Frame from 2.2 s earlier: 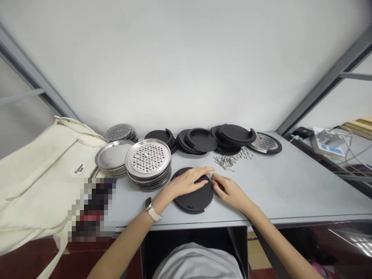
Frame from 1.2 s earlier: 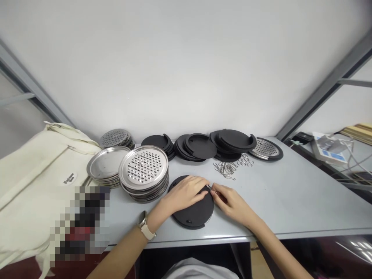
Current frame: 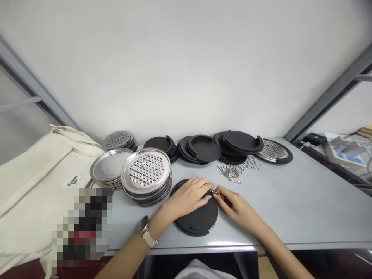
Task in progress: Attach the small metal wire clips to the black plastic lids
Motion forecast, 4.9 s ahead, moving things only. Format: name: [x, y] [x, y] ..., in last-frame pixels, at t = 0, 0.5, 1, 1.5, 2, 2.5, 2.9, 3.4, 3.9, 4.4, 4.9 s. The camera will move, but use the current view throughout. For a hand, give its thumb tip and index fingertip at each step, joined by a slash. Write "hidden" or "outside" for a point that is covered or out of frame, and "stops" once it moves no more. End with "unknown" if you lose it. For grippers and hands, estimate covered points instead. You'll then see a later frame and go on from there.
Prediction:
left hand: [211, 197]/[216, 188] [211, 197]/[212, 191] [211, 197]/[212, 192] [211, 196]/[211, 192] [211, 197]/[211, 193] [210, 197]/[210, 193] [210, 197]/[210, 193] [211, 196]/[210, 194] [211, 197]/[210, 194] [212, 198]/[210, 196] [212, 198]/[210, 197]

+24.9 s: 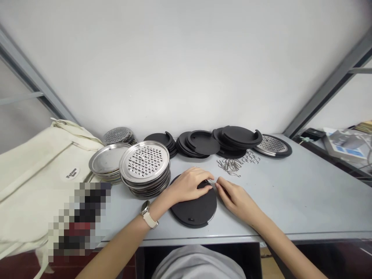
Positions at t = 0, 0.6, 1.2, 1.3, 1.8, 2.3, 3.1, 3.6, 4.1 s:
left hand: [211, 187]/[215, 181] [212, 187]/[214, 184] [212, 187]/[210, 185] [212, 188]/[210, 185] [211, 186]/[209, 185] [210, 184]/[207, 187] [215, 199]/[216, 181] [210, 188]/[216, 180] [210, 188]/[216, 180]

